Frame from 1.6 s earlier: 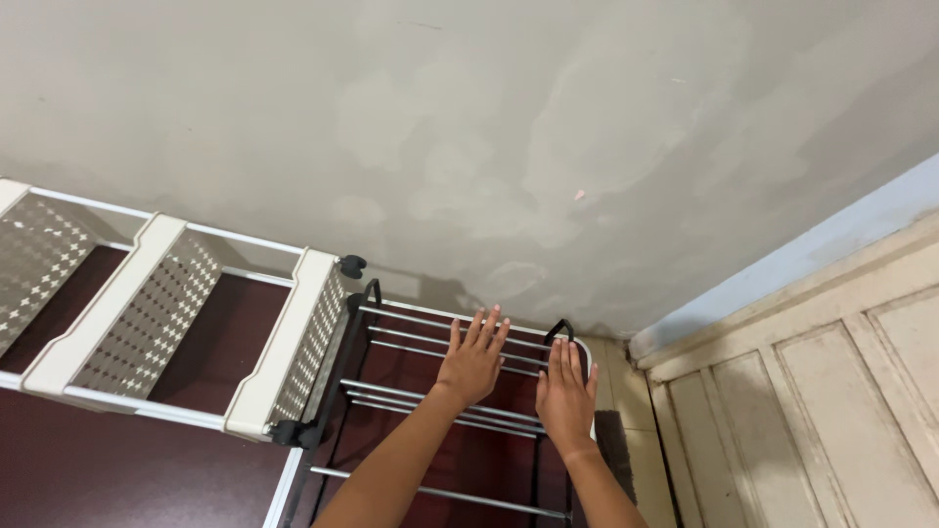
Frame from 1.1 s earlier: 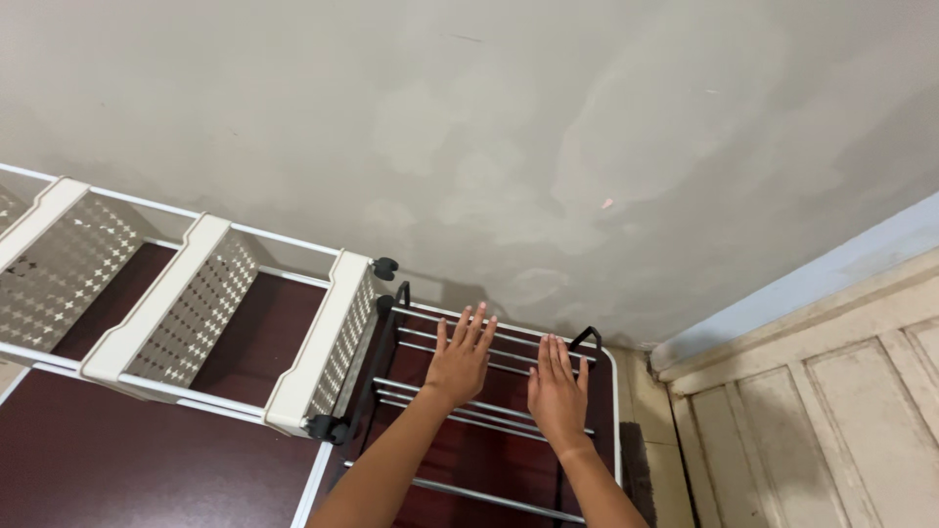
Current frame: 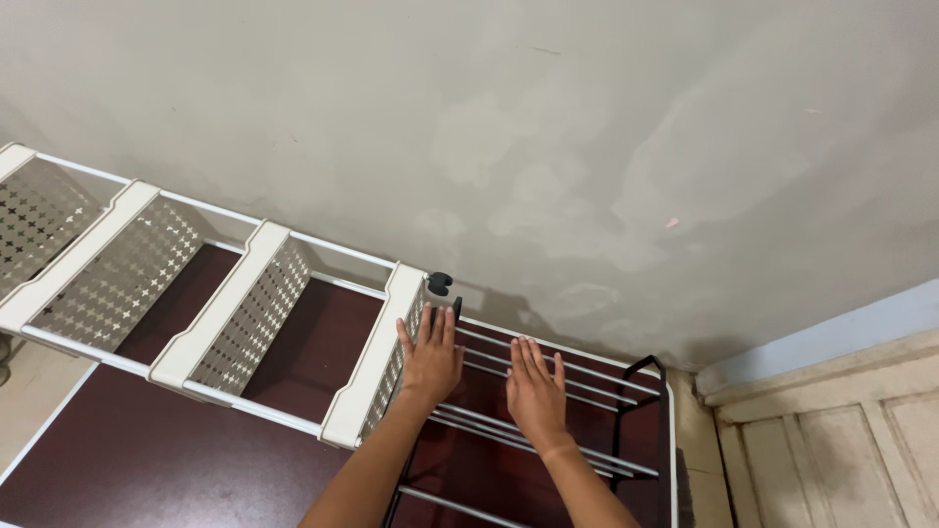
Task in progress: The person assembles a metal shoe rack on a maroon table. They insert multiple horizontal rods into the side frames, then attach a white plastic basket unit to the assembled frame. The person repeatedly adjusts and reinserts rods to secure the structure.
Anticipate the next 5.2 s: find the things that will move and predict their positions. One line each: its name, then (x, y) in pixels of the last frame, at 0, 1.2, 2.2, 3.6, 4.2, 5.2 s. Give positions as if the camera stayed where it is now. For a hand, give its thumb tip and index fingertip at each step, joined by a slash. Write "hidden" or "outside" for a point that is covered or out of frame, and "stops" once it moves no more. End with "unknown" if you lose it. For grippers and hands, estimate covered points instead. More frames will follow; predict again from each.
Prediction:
black metal shoe rack: (525, 437) (527, 433) (533, 423) (561, 465) stops
left hand: (461, 348)/(447, 309) (442, 334)/(436, 331) (448, 333)/(443, 327) (492, 430)/(482, 377) (474, 441)/(503, 401) (533, 466)/(533, 421)
right hand: (510, 372)/(515, 342) (483, 346)/(470, 327) (473, 334)/(466, 327) (504, 424)/(520, 384) (597, 479)/(591, 435) (618, 491)/(626, 449)

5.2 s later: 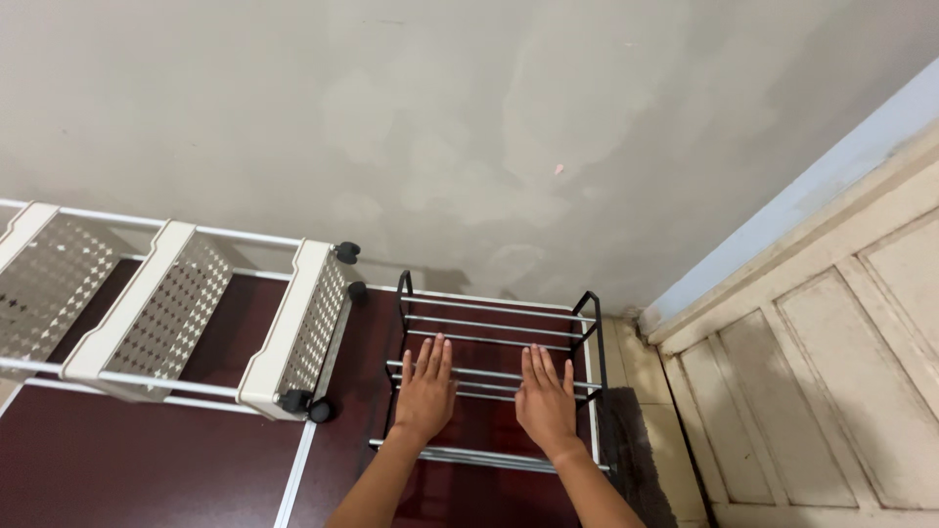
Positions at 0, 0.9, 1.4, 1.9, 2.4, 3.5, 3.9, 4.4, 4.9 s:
left hand: (452, 380)/(445, 342) (431, 397)/(419, 348) (368, 396)/(351, 335) (309, 411)/(283, 339) (259, 413)/(222, 342) (121, 427)/(72, 372) (57, 395)/(48, 343) (87, 378)/(106, 343) (87, 377)/(107, 345)
right hand: (525, 386)/(528, 351) (456, 385)/(464, 347) (382, 383)/(393, 344) (326, 384)/(337, 344) (281, 384)/(288, 346) (188, 392)/(187, 353) (184, 387)/(187, 343) (232, 374)/(209, 353) (228, 377)/(199, 350)

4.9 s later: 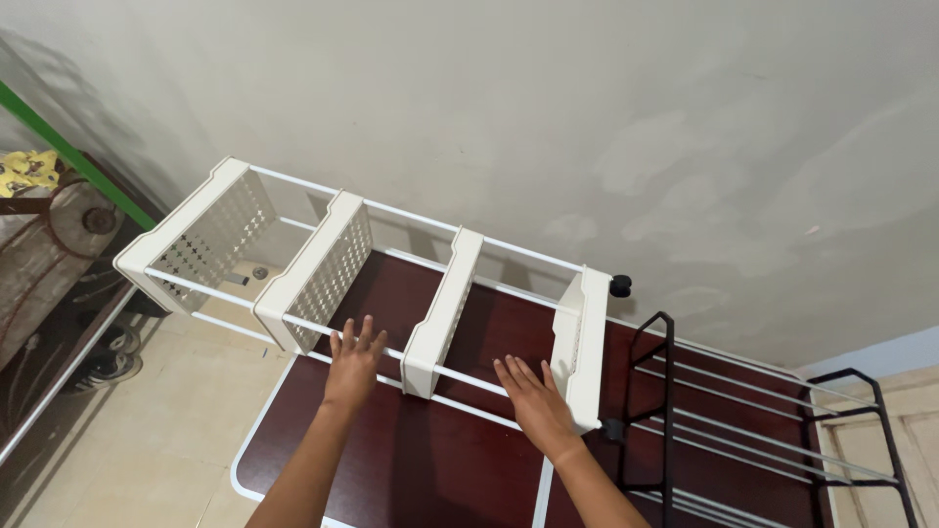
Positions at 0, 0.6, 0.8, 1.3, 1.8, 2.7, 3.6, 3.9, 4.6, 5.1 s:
left hand: (364, 359)/(381, 331) (365, 359)/(376, 336) (363, 363)/(379, 333) (366, 365)/(379, 332) (378, 362)/(374, 324) (302, 326)/(279, 291) (299, 320)/(289, 280) (310, 323)/(302, 281) (314, 324)/(305, 287) (315, 328)/(300, 295)
right hand: (528, 392)/(499, 360) (531, 389)/(498, 355) (532, 388)/(503, 354) (526, 389)/(507, 357) (507, 402)/(509, 355) (424, 394)/(448, 341) (432, 389)/(453, 340) (436, 395)/(460, 345) stops

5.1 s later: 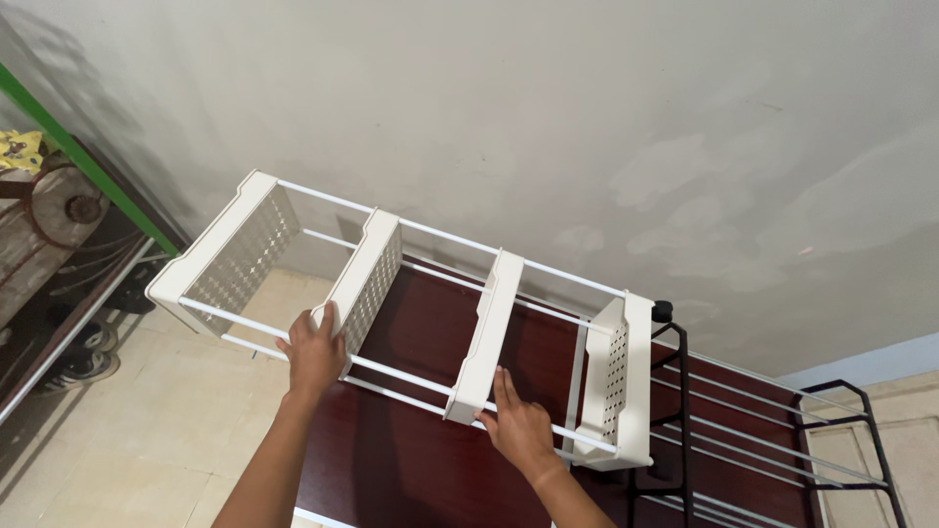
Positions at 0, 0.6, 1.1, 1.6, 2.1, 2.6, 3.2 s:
left hand: (342, 340)/(329, 305) (376, 359)/(366, 324) (444, 385)/(439, 345) (508, 403)/(507, 361) (581, 448)/(590, 406) (620, 478)/(632, 433) outside/(806, 511)
right hand: (474, 417)/(502, 368) (482, 418)/(517, 363) (523, 420)/(564, 369) (573, 440)/(616, 394) (626, 470)/(675, 433) (677, 520)/(732, 490) outside

